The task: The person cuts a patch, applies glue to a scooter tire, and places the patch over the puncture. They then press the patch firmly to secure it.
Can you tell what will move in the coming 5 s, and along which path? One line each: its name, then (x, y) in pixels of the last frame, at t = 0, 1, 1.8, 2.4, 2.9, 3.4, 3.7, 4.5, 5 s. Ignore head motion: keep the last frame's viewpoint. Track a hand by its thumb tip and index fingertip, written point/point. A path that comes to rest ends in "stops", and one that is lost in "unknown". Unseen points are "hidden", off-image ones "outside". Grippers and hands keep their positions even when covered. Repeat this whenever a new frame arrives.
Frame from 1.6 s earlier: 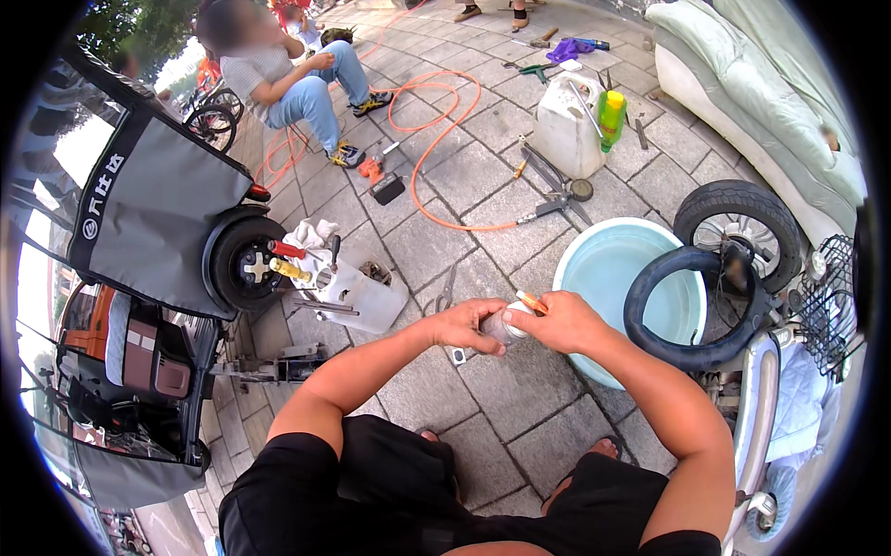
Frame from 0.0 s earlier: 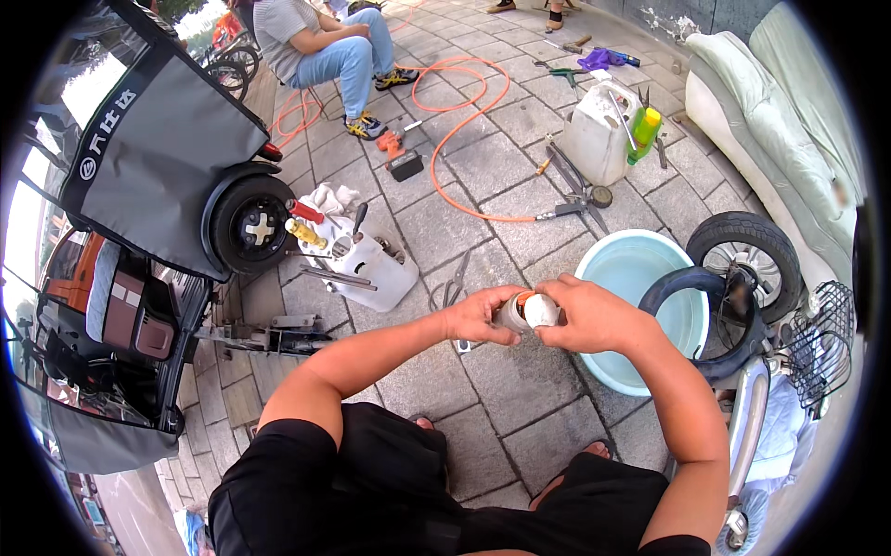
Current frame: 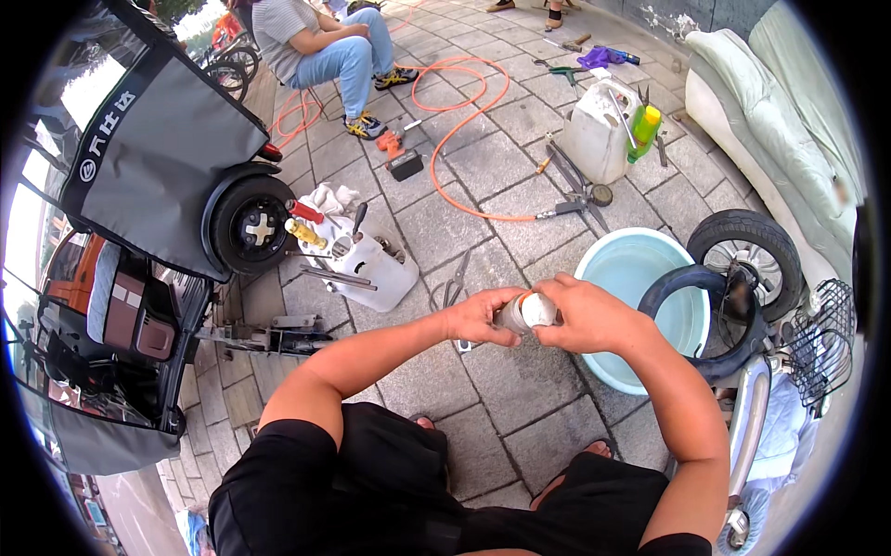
small clear plastic jar: (512, 316) (493, 329) (502, 302) (498, 310) (520, 298) (492, 331) (514, 307) (528, 262) (527, 263)
white jar lid: (539, 310) (534, 316) (530, 300) (525, 308) (544, 294) (514, 331) (535, 309) (527, 248) (526, 251)
left hand: (516, 346)/(537, 303) (496, 348)/(521, 331) (502, 335)/(525, 308) (500, 342)/(523, 304) (523, 322)/(537, 278) (482, 353)/(510, 343) (510, 330)/(532, 288) (474, 268)/(471, 270) (459, 353)/(464, 331)
right hand: (545, 334)/(541, 296) (551, 344)/(526, 296) (545, 324)/(526, 278) (524, 330)/(533, 293) (535, 308)/(547, 309) (527, 353)/(515, 316) (540, 292)/(541, 331) (522, 257)/(540, 248) (499, 321)/(507, 323)

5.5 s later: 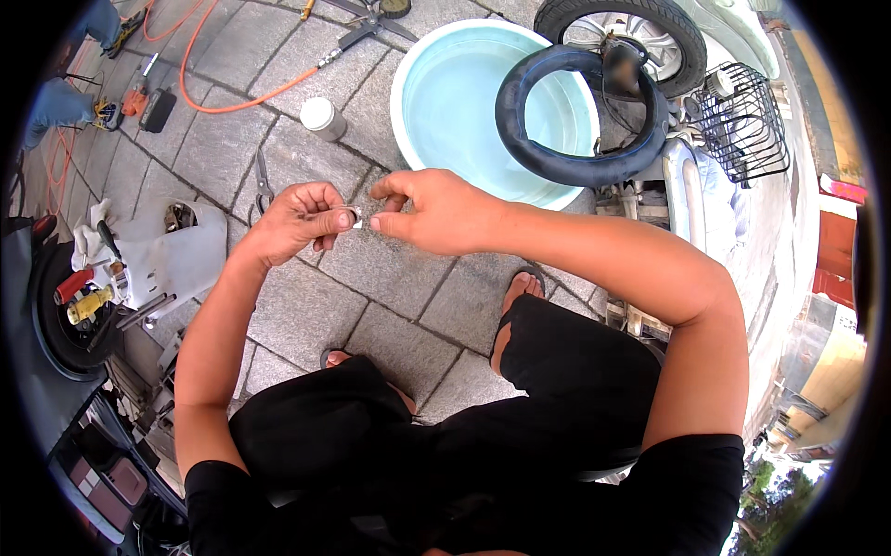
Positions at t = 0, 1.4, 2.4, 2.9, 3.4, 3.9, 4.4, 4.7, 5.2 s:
round tire patch on clear film: (354, 217) (339, 228) (347, 232) (336, 234) (331, 226) (326, 244) (337, 244) (331, 258) (333, 259)
left hand: (351, 216)/(340, 220) (355, 203)/(377, 201) (364, 217)/(373, 220) (369, 231)/(364, 226) (356, 211)/(354, 215) (359, 224)/(351, 221) (369, 230)/(363, 232) (332, 201)/(358, 222) (332, 206)/(356, 224)
right hand: (381, 218)/(382, 198) (400, 218)/(384, 200) (400, 218)/(383, 209) (388, 222)/(374, 212) (392, 224)/(370, 208) (387, 220)/(369, 210) (384, 210)/(369, 205) (383, 226)/(365, 212) (382, 222)/(363, 207)

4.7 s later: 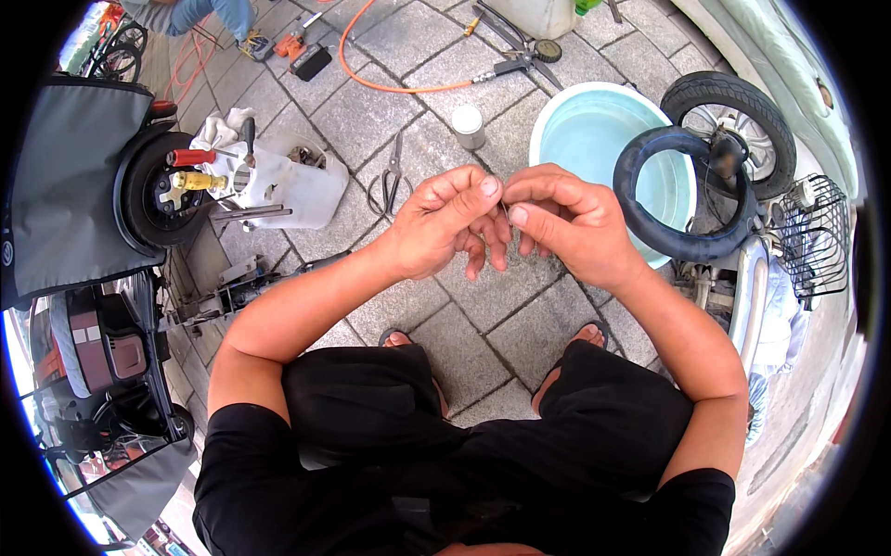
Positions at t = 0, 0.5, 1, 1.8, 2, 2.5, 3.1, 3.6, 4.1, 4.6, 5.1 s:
round tire patch on clear film: (503, 203) (501, 204) (499, 203) (513, 179) (507, 171) (495, 181) (494, 191) (497, 190) (493, 192) (489, 191) (481, 172)
silver foil patch backing: hidden hidden hidden hidden hidden hidden hidden hidden hidden (489, 190) (512, 200)
left hand: (486, 181)/(496, 208) (484, 185)/(493, 210) (479, 176)/(487, 204) (508, 197)/(511, 188) (513, 208)/(513, 205) (492, 203)/(487, 198) (489, 200)/(488, 197) (492, 199)/(493, 190) (487, 197)/(487, 194) (479, 198)/(483, 195) (461, 177)/(462, 176)
right hand: (519, 215)/(507, 201) (519, 212)/(505, 197) (513, 227)/(501, 196) (526, 192)/(524, 186) (523, 196)/(525, 185) (509, 206)/(510, 196) (504, 206)/(505, 196) (506, 198)/(504, 195) (504, 198)/(497, 191) (506, 194)/(502, 195) (532, 200)/(526, 198)

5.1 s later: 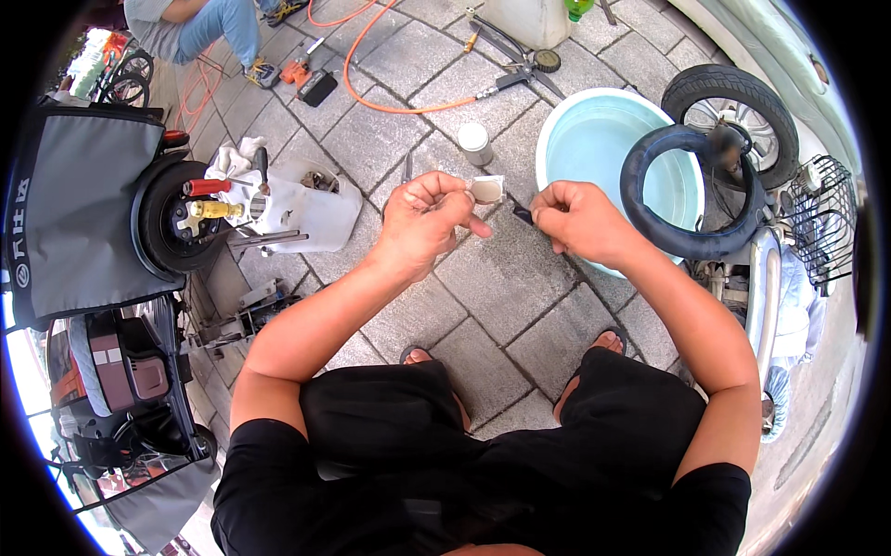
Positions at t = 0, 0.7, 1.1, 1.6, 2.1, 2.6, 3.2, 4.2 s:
round tire patch on clear film: (486, 189) (491, 177) (504, 179) (601, 100) (672, 46) (662, 91) (679, 156) (666, 179)
silver foil patch backing: (522, 213) (502, 235) stops
left hand: (467, 196)/(468, 194) (474, 186)/(478, 189) (476, 194)/(489, 182) (609, 170)/(596, 170) (647, 195)/(617, 186) (651, 214)/(632, 193) (656, 223)/(637, 193) (649, 226)/(633, 193)
right hand: (538, 213)/(532, 211) (519, 178)/(500, 184) (537, 171)/(521, 183) (723, 31)/(713, 31) (693, 56)/(685, 69) (684, 86)/(679, 96) (695, 160)/(688, 162) (681, 186)/(675, 187)

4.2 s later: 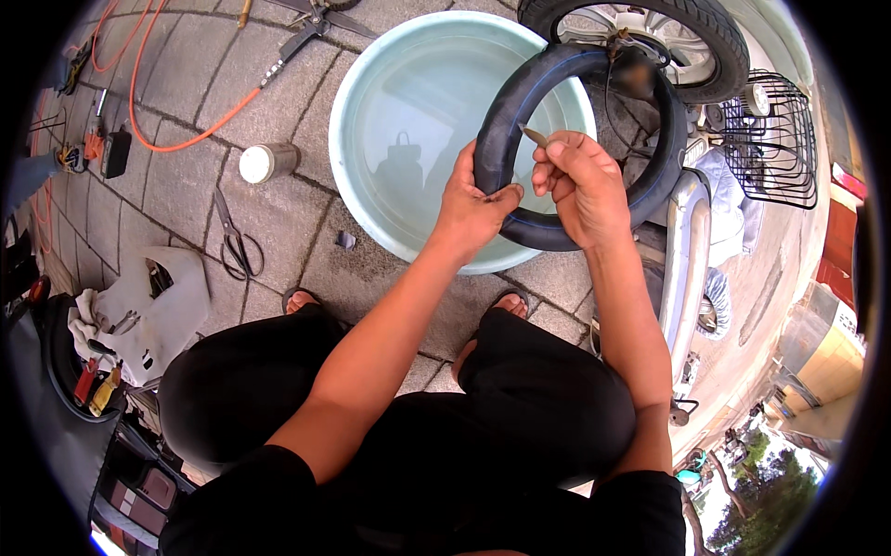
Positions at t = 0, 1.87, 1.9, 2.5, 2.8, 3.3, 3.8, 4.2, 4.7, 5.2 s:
round tire patch on clear film: (533, 135) (554, 159) (556, 156) (552, 162) (587, 152) (599, 149) (571, 160) (553, 164) stops
black rubber inner tube: (581, 146) (586, 154) stops
left hand: (519, 190)/(491, 142) (530, 202)/(509, 149) (531, 201)/(509, 148) (532, 208)/(502, 150) (537, 208)/(507, 150) (537, 212)/(506, 153) (530, 210)/(507, 159) (524, 207)/(510, 165) (529, 211)/(508, 160) (531, 214)/(504, 155)
right hand: (559, 144)/(548, 145) (571, 174)/(564, 167) (573, 173)/(565, 167) (559, 180)/(560, 174) (585, 175)/(589, 170) (596, 173)/(601, 170) (571, 186)/(580, 177) (555, 189)/(563, 181) (546, 189)/(554, 180) (549, 186)/(555, 178)

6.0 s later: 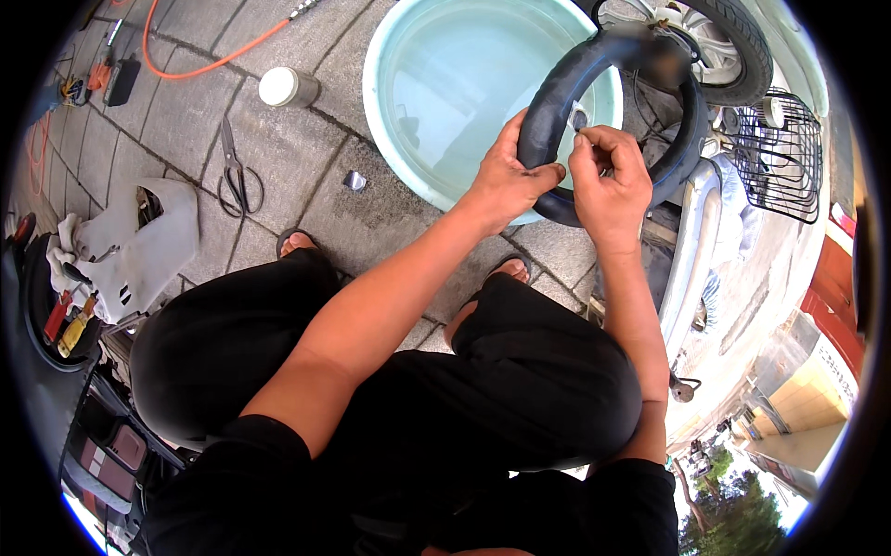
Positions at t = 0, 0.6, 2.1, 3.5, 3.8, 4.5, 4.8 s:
round tire patch on clear film: (579, 120) (582, 117) (546, 127) (545, 128) (545, 128) (529, 126) (534, 119)
left hand: (562, 172)/(532, 115) (562, 171)/(536, 115) (556, 178)/(529, 114) (559, 177)/(527, 114) (559, 178)/(529, 114) (552, 168)/(531, 131) (536, 125)/(539, 140)
right hand: (582, 142)/(588, 135) (584, 139)/(591, 130) (551, 149)/(556, 141) (552, 152)/(556, 141) (551, 151)/(554, 143) (566, 110)/(557, 125) (544, 117)/(536, 136)

